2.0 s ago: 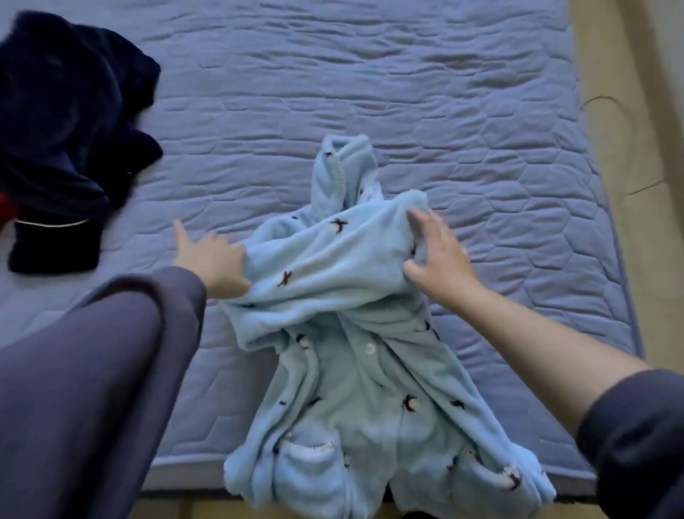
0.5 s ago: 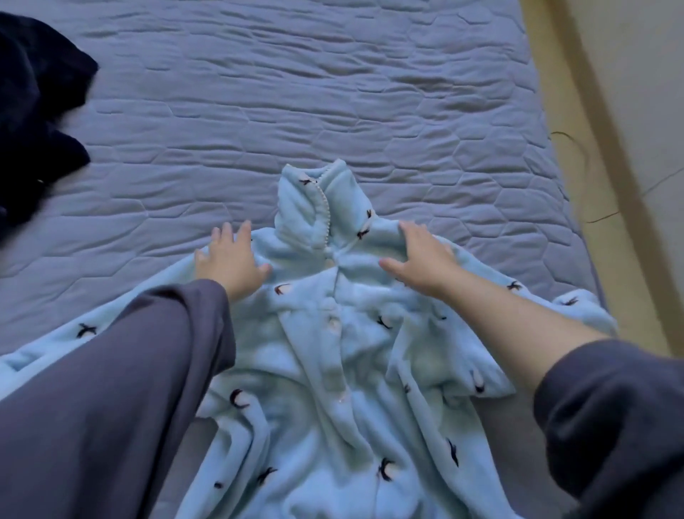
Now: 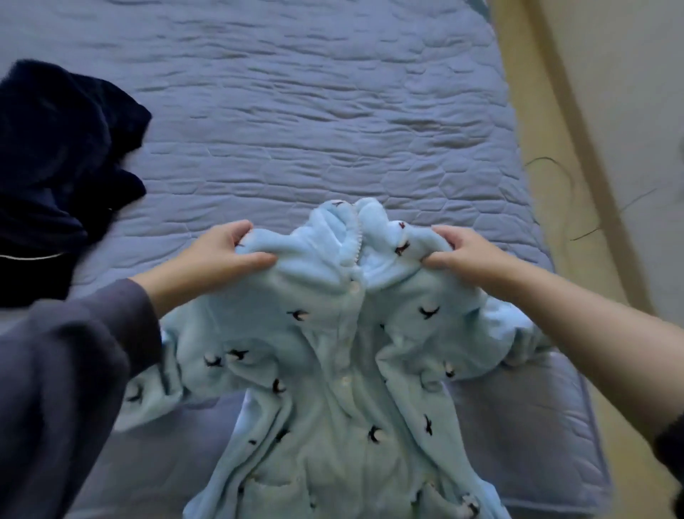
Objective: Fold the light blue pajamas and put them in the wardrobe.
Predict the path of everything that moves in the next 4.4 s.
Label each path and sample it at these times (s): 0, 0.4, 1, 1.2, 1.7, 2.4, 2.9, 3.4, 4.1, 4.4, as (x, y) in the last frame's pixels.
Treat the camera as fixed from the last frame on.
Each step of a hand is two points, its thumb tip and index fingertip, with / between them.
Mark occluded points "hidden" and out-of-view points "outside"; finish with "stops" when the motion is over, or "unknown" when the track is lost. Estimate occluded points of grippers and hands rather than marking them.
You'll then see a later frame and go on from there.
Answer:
light blue fleece pajama top: (344, 375) outside hidden hidden outside (349, 266) (351, 282) (354, 324) (354, 337) (355, 345)

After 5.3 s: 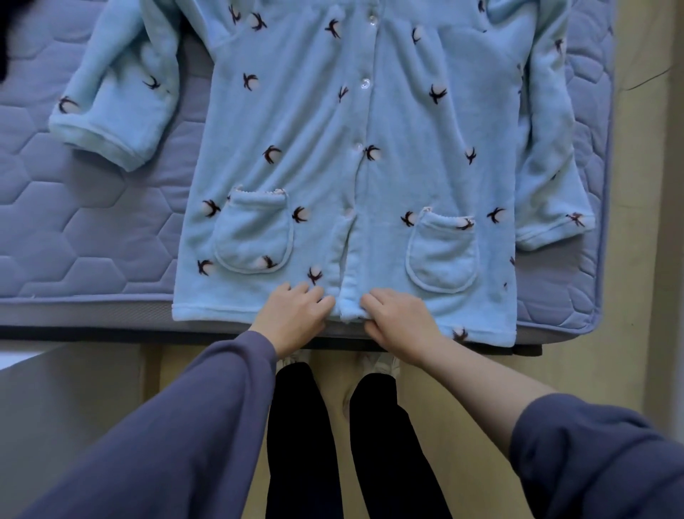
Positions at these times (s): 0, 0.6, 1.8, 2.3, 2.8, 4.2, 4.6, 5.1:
light blue fleece pajama top: (361, 152) (355, 132) (271, 43) (212, 8) (355, 146) (376, 144) (374, 143) (365, 143)
left hand: (305, 322)/(309, 315) (210, 230)/(212, 235) outside outside (288, 83)/(303, 85) (288, 184)/(298, 188) (285, 86)/(290, 99) (250, 54)/(263, 62)
right hand: (372, 321)/(374, 316) (321, 247)/(311, 229) (151, 70)/(154, 32) (162, 38)/(185, 22) (447, 113)/(412, 134) (437, 251)/(448, 218) (461, 208)/(443, 212) (452, 228)/(432, 236)

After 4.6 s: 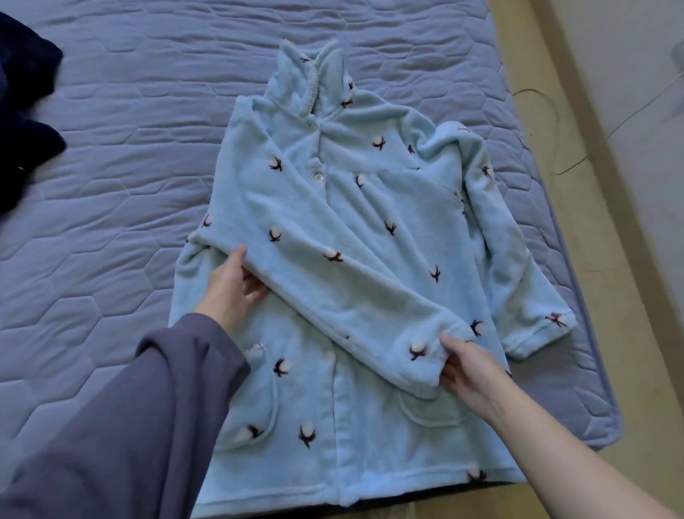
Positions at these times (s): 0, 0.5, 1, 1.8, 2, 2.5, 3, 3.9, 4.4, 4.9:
light blue fleece pajama top: (342, 280) (333, 282) (331, 280) (342, 280) (337, 282) (370, 271) (401, 177) (413, 159) (473, 125) (387, 240)
left hand: (250, 247)/(257, 254) (216, 225)/(229, 225) (254, 275)/(260, 280) (320, 371)/(316, 382) (382, 354)/(367, 347) (452, 332)/(428, 318) (475, 141)/(463, 134) (490, 104)/(471, 107) (541, 106)/(522, 122) (400, 175)/(394, 184)
right hand: (441, 331)/(425, 335) (437, 354)/(419, 363) (425, 335)/(435, 343) (500, 296)/(510, 286) (542, 313)/(562, 294) (670, 229)/(666, 221) outside (650, 145)/(639, 160) outside/(649, 103) (500, 140)/(460, 175)

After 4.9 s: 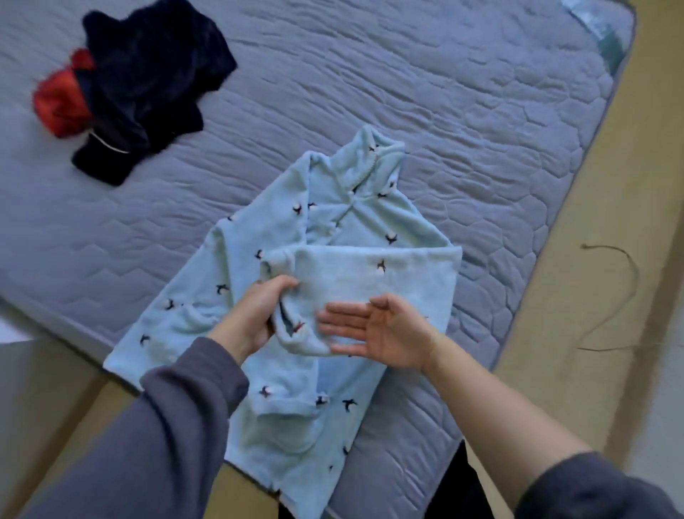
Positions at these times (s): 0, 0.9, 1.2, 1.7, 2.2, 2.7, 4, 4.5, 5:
light blue fleece pajama top: (305, 310) (296, 314) (290, 311) (294, 313) (291, 310) stops
left hand: (297, 285)/(304, 285) (382, 320)/(382, 316) (358, 333)/(363, 346) (229, 322)/(216, 334) (223, 304)/(195, 293) (304, 303)/(289, 283) (325, 261)/(314, 235) (189, 358)/(182, 333) (146, 421)/(153, 389)
right hand: (366, 303)/(327, 308) (414, 240)/(411, 236) (414, 241)/(419, 240) (414, 245)/(417, 246) (390, 246)/(390, 218) (396, 264)/(402, 240) (367, 252)/(367, 226) (304, 389)/(315, 362) (286, 494)/(305, 463)

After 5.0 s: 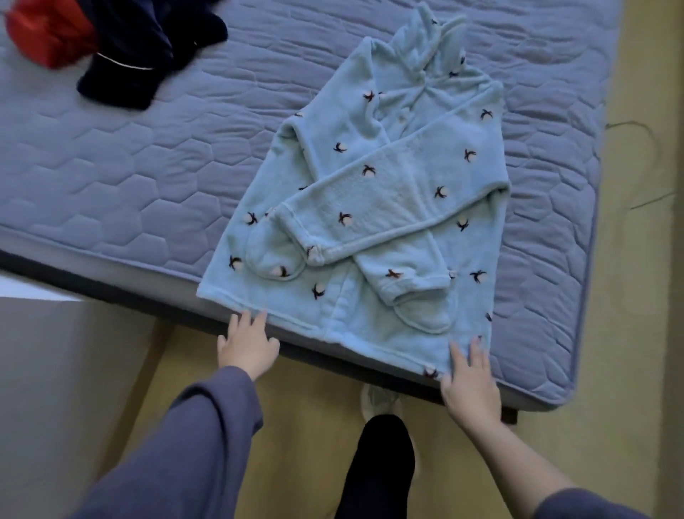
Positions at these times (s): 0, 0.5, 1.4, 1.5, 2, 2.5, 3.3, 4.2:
light blue fleece pajama top: (379, 209) (379, 209) (375, 213) (374, 217) (364, 307) (404, 169) (379, 245) (379, 245)
left hand: (270, 335)/(262, 307) (260, 326)/(240, 322) (233, 292)/(233, 291) (226, 305)/(226, 303) (150, 420)/(156, 405) (264, 34)/(276, 42) (324, 224)/(350, 201) (344, 277)/(346, 241)
right hand: (447, 368)/(454, 338) (444, 381)/(454, 385) (459, 361)/(462, 362) (468, 375)/(472, 373) outside (642, 127)/(642, 129) (434, 234)/(421, 199) (404, 296)/(409, 250)

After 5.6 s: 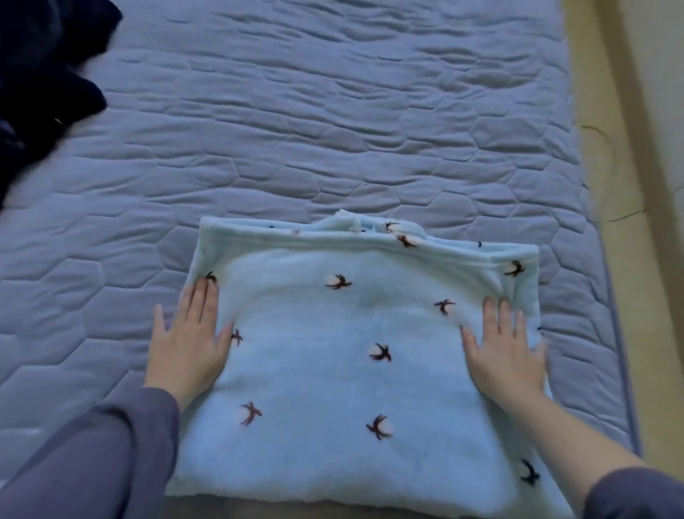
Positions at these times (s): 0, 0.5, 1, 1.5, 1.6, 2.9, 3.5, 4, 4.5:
light blue fleece pajama top: (366, 364) (366, 364) (354, 364) (366, 291) (355, 170) (378, 335) (373, 307) (400, 309) (395, 339)
left hand: (227, 325)/(208, 299) (278, 426)/(246, 395) (303, 465)/(303, 468) (208, 326)/(232, 321) (97, 135)/(162, 155) (306, 380)/(300, 318) (299, 241)/(303, 253) (305, 334)/(329, 293) (280, 390)/(301, 328)
right hand: (467, 327)/(490, 301) (346, 265)/(349, 218) (337, 281)/(357, 246) (409, 123)/(418, 120) outside (465, 352)/(452, 338) (454, 285)/(455, 283) (436, 304)/(399, 202) (519, 378)/(503, 373)

